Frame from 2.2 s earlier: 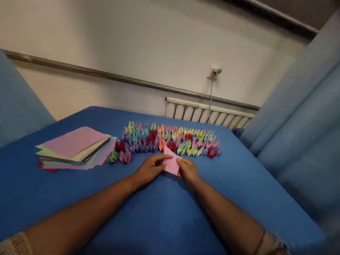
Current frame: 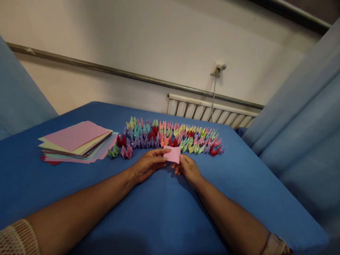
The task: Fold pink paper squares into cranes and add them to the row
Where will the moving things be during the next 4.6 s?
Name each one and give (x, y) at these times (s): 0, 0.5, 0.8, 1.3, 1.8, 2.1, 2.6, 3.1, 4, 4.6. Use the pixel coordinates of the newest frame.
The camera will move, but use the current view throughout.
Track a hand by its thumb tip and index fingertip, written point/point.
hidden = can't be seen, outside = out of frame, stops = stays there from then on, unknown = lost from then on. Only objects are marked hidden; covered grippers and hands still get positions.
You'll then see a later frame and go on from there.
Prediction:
pink folded origami paper: (172, 154) (172, 154) (172, 154) (173, 153) (175, 160) (175, 162) (170, 163) (168, 162) (167, 170) (167, 171)
left hand: (169, 160)/(171, 151) (169, 159)/(170, 151) (169, 159)/(171, 151) (169, 159)/(171, 151) (174, 169)/(176, 158) (175, 166)/(174, 163) (169, 162)/(166, 157) (171, 160)/(169, 156) (171, 155)/(172, 159) (170, 155)/(170, 161)
right hand: (180, 155)/(174, 162) (180, 155)/(174, 162) (180, 154)/(175, 162) (179, 155)/(174, 163) (176, 161)/(177, 151) (176, 159)/(175, 159) (171, 165)/(172, 156) (179, 157)/(174, 158) (169, 166)/(175, 168) (169, 169)/(174, 169)

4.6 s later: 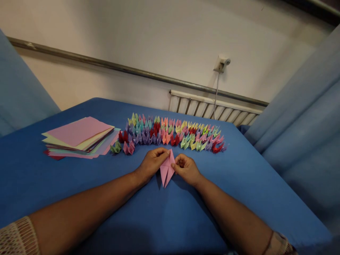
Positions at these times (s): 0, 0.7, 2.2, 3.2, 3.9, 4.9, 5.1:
pink folded origami paper: (168, 167) (167, 168) (174, 159) (175, 164) (168, 152) (170, 164) (171, 171)
left hand: (172, 152)/(171, 158) (173, 154)/(171, 158) (173, 151)/(174, 156) (179, 165)/(174, 164) (172, 153)/(170, 152) (179, 162)/(174, 163) (179, 170)/(172, 171)
right hand: (170, 165)/(176, 165) (170, 166)/(173, 166) (178, 154)/(180, 159) (174, 157)/(179, 161) (171, 162)/(171, 164) (174, 162)/(176, 162) (177, 158)/(180, 161)

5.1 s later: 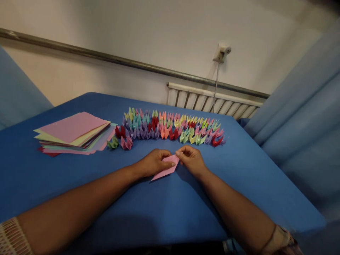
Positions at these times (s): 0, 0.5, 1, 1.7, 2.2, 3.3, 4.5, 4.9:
left hand: (177, 164)/(171, 166) (168, 162)/(170, 156) (171, 162)/(172, 164) (172, 162)/(171, 160) (174, 160)/(171, 161) (172, 162)/(171, 166) (171, 165)/(169, 162) (171, 164)/(170, 163)
right hand: (175, 152)/(178, 155) (174, 160)/(176, 162) (185, 162)/(179, 158) (187, 173)/(176, 164) (187, 172)/(176, 164) (181, 174)/(179, 159) (180, 179)/(176, 165) (181, 179)/(178, 166)

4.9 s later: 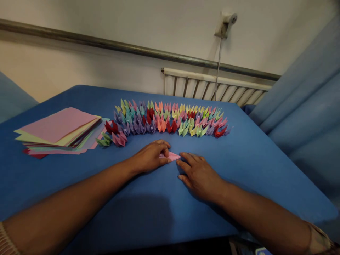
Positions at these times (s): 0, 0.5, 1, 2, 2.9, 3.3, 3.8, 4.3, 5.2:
pink folded origami paper: (171, 157) (171, 156) (172, 157) (172, 157) (172, 157) (173, 157) (167, 157) (162, 158) (157, 158)
left hand: (169, 160)/(168, 159) (171, 159)/(170, 160) (170, 156)/(168, 160) (172, 156)/(171, 157) (172, 159)/(172, 159) (170, 158)/(172, 159) (162, 161)/(165, 160) (159, 165)/(164, 160) unknown
right hand: (180, 176)/(176, 162) (178, 177)/(174, 161) (178, 176)/(175, 160) (179, 176)/(175, 159) (171, 175)/(175, 153) (175, 172)/(181, 152) (169, 174)/(171, 154) (161, 172)/(164, 151) (160, 185)/(161, 158)

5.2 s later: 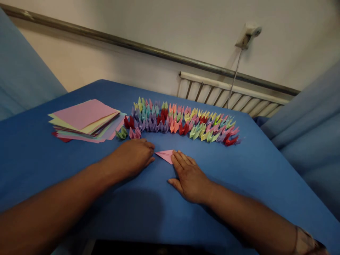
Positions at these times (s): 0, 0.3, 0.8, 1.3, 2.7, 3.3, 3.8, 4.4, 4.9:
pink folded origami paper: (167, 156) (169, 156) (171, 156) (175, 157) (172, 156) stops
right hand: (168, 182)/(171, 156) (168, 181)/(170, 156) (178, 172)/(178, 157) (176, 166)/(174, 157) (179, 168)/(174, 163) stops

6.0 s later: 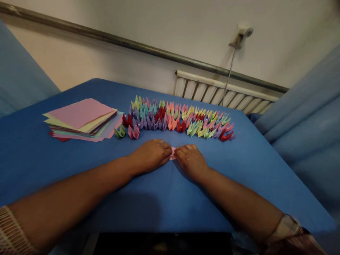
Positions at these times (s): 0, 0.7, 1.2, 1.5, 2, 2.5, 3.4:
left hand: (171, 157)/(172, 157) (169, 150)/(171, 150) (168, 149)/(169, 149) (170, 151)/(172, 148) (170, 151)/(171, 149) (170, 147)/(169, 148) (169, 151)/(168, 153)
right hand: (176, 157)/(174, 155) (176, 149)/(175, 152) (174, 151)/(177, 148) (173, 153)/(176, 151) (173, 151)/(176, 148) (174, 146)/(173, 147) (175, 153)/(175, 155)

